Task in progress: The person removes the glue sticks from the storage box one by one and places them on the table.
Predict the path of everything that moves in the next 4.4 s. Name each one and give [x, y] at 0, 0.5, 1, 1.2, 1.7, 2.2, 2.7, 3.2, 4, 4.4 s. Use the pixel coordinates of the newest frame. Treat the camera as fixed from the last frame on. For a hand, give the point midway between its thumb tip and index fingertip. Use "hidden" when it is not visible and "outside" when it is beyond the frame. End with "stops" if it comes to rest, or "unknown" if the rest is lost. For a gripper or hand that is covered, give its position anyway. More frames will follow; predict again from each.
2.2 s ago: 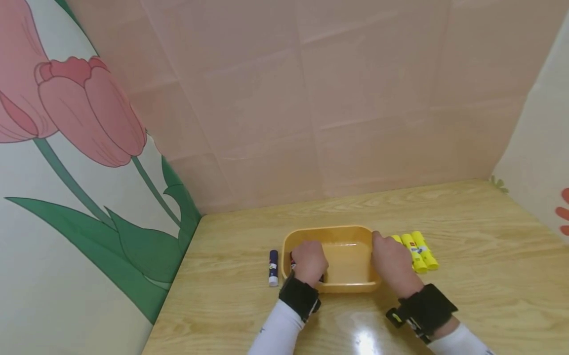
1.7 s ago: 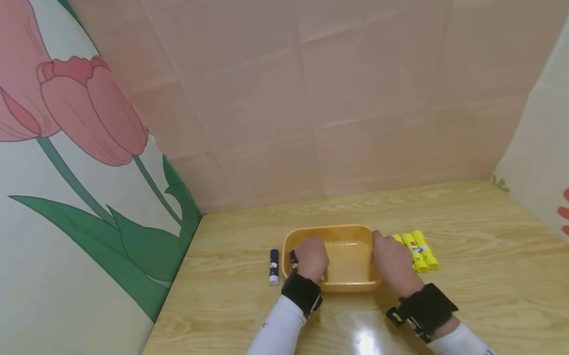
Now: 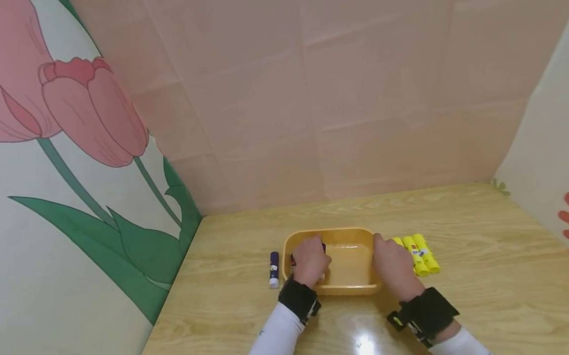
dark blue glue stick: [323, 260] [324, 255] [317, 250] [313, 249] [299, 251] [279, 251] [269, 253] [260, 258] [260, 269] hidden
left hand: [339, 254] [341, 245] [336, 240] [331, 238] [317, 238] [298, 236] [288, 239] [276, 246] [276, 259] unknown

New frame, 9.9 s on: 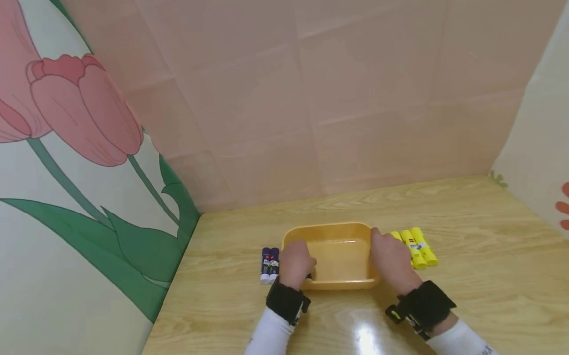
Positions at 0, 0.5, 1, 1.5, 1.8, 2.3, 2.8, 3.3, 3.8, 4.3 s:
dark blue glue stick: [309, 263] [311, 263] [311, 260] [311, 259] [310, 257] [308, 254] [305, 251] [299, 247] [282, 248] [262, 252]
left hand: [324, 260] [323, 255] [324, 250] [326, 251] [326, 249] [325, 244] [323, 238] [316, 234] [300, 234] [279, 237]

